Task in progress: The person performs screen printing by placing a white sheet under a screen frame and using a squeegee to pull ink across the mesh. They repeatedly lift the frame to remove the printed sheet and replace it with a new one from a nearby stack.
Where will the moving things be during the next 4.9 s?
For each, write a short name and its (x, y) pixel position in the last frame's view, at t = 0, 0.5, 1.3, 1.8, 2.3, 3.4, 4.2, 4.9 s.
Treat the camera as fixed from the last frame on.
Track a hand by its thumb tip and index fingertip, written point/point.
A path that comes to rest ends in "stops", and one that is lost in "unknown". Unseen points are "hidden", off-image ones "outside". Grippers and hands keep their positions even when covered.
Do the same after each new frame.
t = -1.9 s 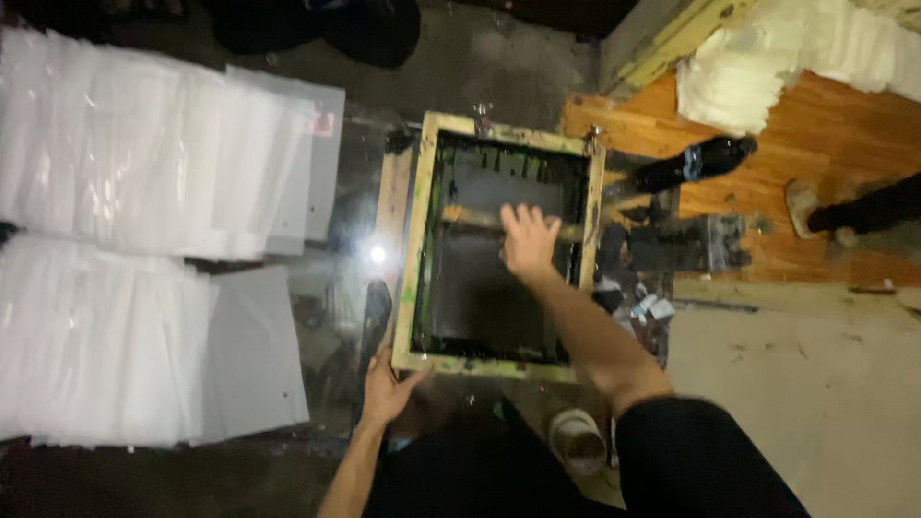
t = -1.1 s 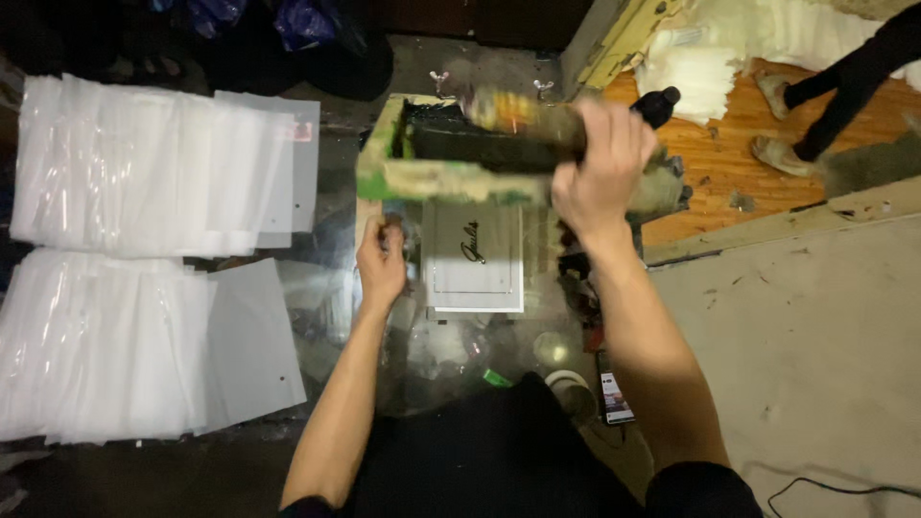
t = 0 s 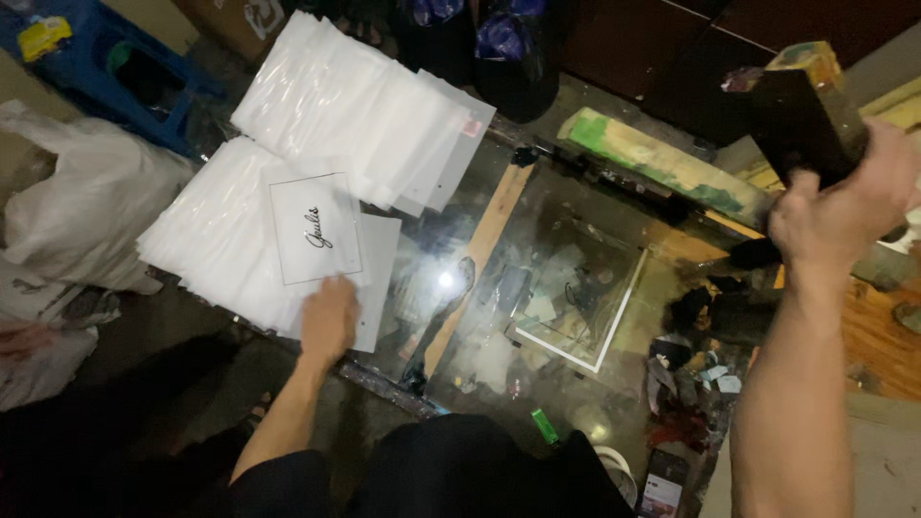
wooden screen printing frame: (705, 184) (709, 191) (709, 188) (710, 187) (699, 196) (585, 269) (586, 260) (593, 258)
wooden squeegee: (823, 129) (810, 137) (787, 141) (791, 141) (775, 155) (620, 233) (568, 339) (580, 332)
white plastic sheet: (312, 224) (330, 234) hidden hidden hidden hidden hidden hidden
white plastic sheet: (360, 281) (507, 292) (575, 283) (575, 282) (578, 281) hidden hidden hidden
left hand: (348, 300)/(348, 304) (535, 346)/(541, 319) (593, 343)/(602, 311) (597, 343)/(605, 307) (544, 317)/(542, 282) (492, 350)/(480, 338) (489, 340)/(467, 332) (495, 338)/(466, 336)
right hand: (802, 178)/(855, 129) (799, 182)/(840, 137) (777, 187)/(824, 139) (785, 191)/(830, 137) (766, 198)/(812, 149) (612, 245)/(615, 224) (563, 346)/(563, 327) (570, 347)/(576, 321)

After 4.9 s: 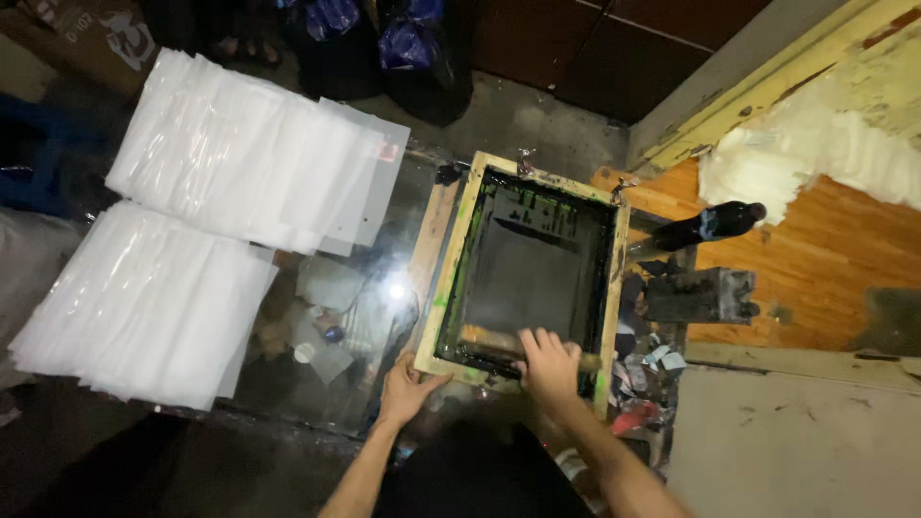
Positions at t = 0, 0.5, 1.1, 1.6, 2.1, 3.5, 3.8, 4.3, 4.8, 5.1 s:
wooden screen printing frame: (530, 276) (599, 219) (622, 186) (613, 176) (624, 195) (529, 278) stops
wooden squeegee: (530, 350) (680, 185) (706, 119) (709, 109) (694, 129) (544, 319) (563, 203) (520, 340) (531, 357) (527, 293)
white plastic sheet: hidden (516, 296) (242, 322) (232, 346) hidden hidden hidden hidden hidden hidden
white plastic sheet: hidden hidden hidden (382, 196) (487, 286) hidden hidden hidden hidden hidden
left hand: (448, 374)/(418, 379) (459, 325)/(448, 334) (193, 371)/(160, 383) (403, 239)/(400, 218) (501, 344)/(508, 321) (454, 380)/(425, 333) (451, 384)/(442, 363) (449, 380)/(441, 355) (462, 380)/(443, 364) (449, 385)/(440, 362)
right hand: (523, 366)/(524, 340) (678, 231)/(702, 174) (708, 159)/(743, 112) (708, 145)/(748, 101) (694, 166)/(725, 127) (551, 331)/(543, 304) (563, 225)/(557, 189) (525, 352)/(512, 324) (533, 371)/(525, 347) (529, 317)/(521, 279)

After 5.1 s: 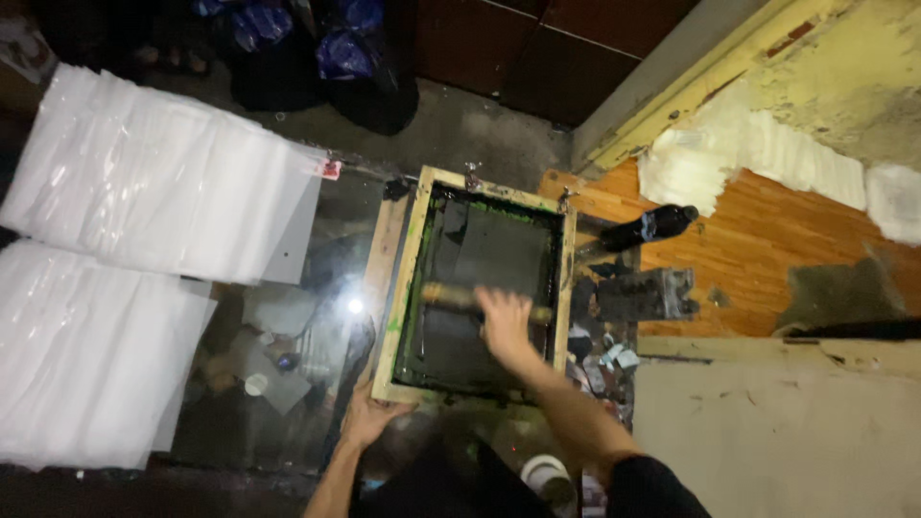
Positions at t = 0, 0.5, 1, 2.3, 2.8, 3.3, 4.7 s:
wooden screen printing frame: (482, 288) (480, 291) (477, 284) hidden hidden (525, 240) (526, 264)
wooden squeegee: (486, 304) (497, 233) (480, 339) hidden hidden (621, 235) (613, 252)
stack of white plastic sheets: (98, 357) (98, 357) (98, 357) (91, 344) (133, 356) (170, 375) (226, 392)
left hand: (414, 404)/(403, 381) (412, 399)/(399, 382) (404, 401)/(377, 390) (49, 303)/outside (34, 312)/outside (101, 336)/(51, 372) (347, 373)/(316, 341)
right hand: (489, 326)/(479, 290) (491, 254)/(497, 225) (476, 340)/(477, 332) unknown

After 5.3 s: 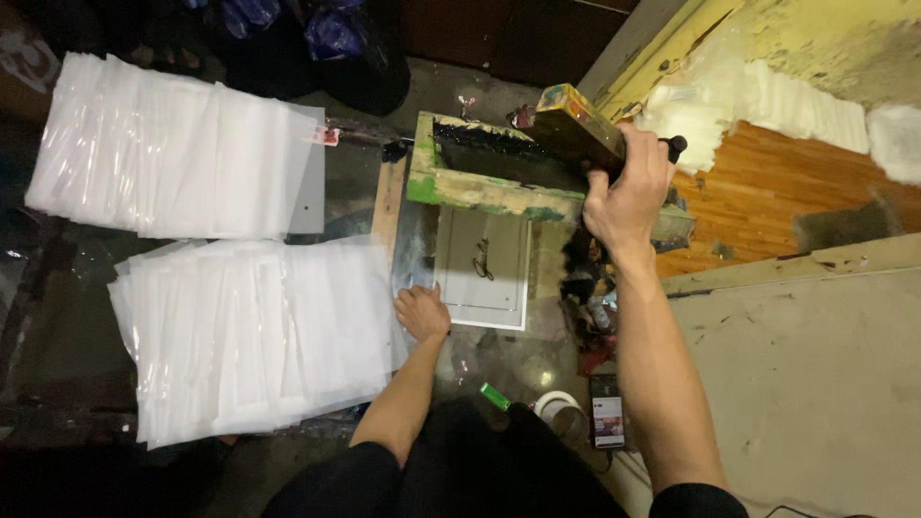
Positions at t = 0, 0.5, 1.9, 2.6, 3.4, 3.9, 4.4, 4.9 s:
wooden screen printing frame: (535, 180) (534, 180) (532, 170) (480, 243) (476, 243) (478, 248) (503, 214) (543, 159)
wooden squeegee: (593, 137) (589, 127) (582, 119) (506, 206) (492, 303) (491, 188) (546, 257) (602, 95)
white plastic sheet: (482, 263) (228, 266) (197, 312) hidden hidden hidden hidden hidden
white plastic sheet: hidden hidden (475, 269) hidden hidden hidden (478, 311) (446, 259)
left hand: (437, 289)/(422, 296) (251, 314)/(199, 314) (500, 297)/(498, 265) (380, 329)/(404, 341) (385, 329)/(392, 340) (386, 334)/(388, 345) (419, 288)/(403, 285) (405, 287)/(401, 301)
right hand: (597, 177)/(615, 131) (599, 169)/(623, 123) (583, 155)/(608, 118) (504, 216)/(501, 197) (487, 325)/(487, 293) (492, 198)/(487, 178) (566, 284)/(564, 245) (620, 146)/(633, 92)

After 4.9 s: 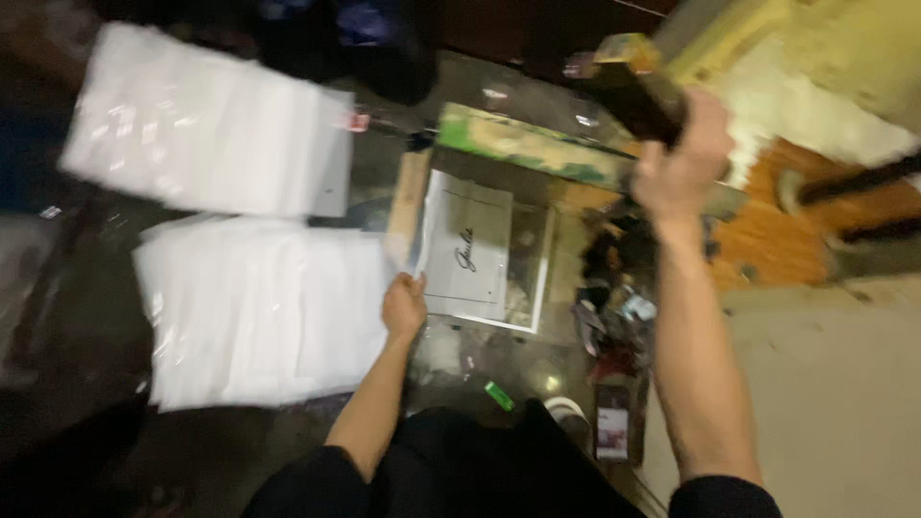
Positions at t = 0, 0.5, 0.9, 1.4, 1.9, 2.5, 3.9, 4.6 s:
wooden screen printing frame: (576, 155) (583, 143) (591, 143) (575, 140) (576, 143) (531, 199) (499, 229) (531, 194)
wooden squeegee: (645, 94) (656, 77) (659, 76) (647, 82) (645, 86) (568, 255) (506, 247) (578, 236)
white plastic sheet: (465, 250) (206, 244) (215, 228) (215, 228) (215, 228) hidden hidden hidden
white plastic sheet: hidden hidden (432, 280) (503, 241) (493, 294) stops
left hand: (421, 275)/(416, 288) (300, 304)/(244, 288) (432, 306)/(437, 283) (506, 280)/(501, 250) (484, 272)/(470, 245) (453, 320)/(429, 292) (399, 313)/(410, 323) (455, 272)/(414, 242)
right hand: (658, 148)/(678, 93) (656, 116)/(690, 72) (662, 104)/(687, 73) (656, 128)/(680, 77) (658, 135)/(675, 83) (589, 270)/(589, 248) (505, 254)/(502, 236) (595, 263)/(600, 227)

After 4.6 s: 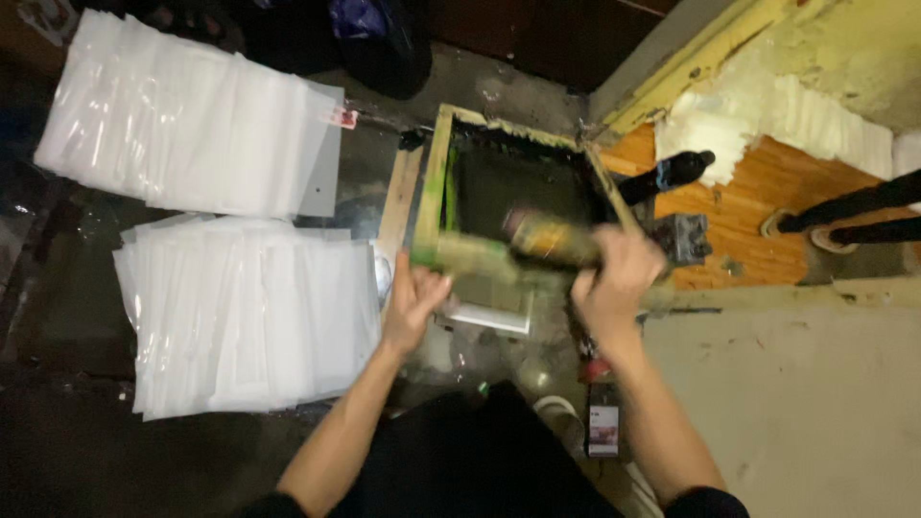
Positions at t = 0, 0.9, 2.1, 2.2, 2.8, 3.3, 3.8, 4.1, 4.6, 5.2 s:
wooden screen printing frame: (525, 206) (589, 141) (582, 143) (584, 141) (573, 164) (492, 247) (493, 243) (494, 244) (490, 243) (505, 235)
wooden squeegee: (573, 248) (659, 71) (647, 72) (644, 73) (634, 121) (520, 202) (502, 277) (502, 296) (494, 292) (522, 293)
white plastic sheet: (486, 302) (222, 269) (202, 267) (202, 267) (202, 267) (202, 267) (202, 267) (202, 267) (202, 267) hidden
left hand: (450, 284)/(408, 252) (172, 327)/(151, 338) (501, 290)/(499, 260) (503, 289)/(500, 259) (473, 284)/(467, 265) (388, 325)/(412, 344) (387, 321)/(421, 338) (391, 318)/(413, 333) (391, 331)/(411, 342) (401, 317)/(412, 321)
right hand: (590, 275)/(595, 239) (662, 118)/(692, 69) (649, 121)/(677, 67) (646, 120)/(677, 65) (643, 164)/(666, 117) (526, 218)/(512, 190) (520, 287)/(495, 271) (495, 315)/(496, 278) (485, 316)/(489, 283) (520, 304)/(521, 279)

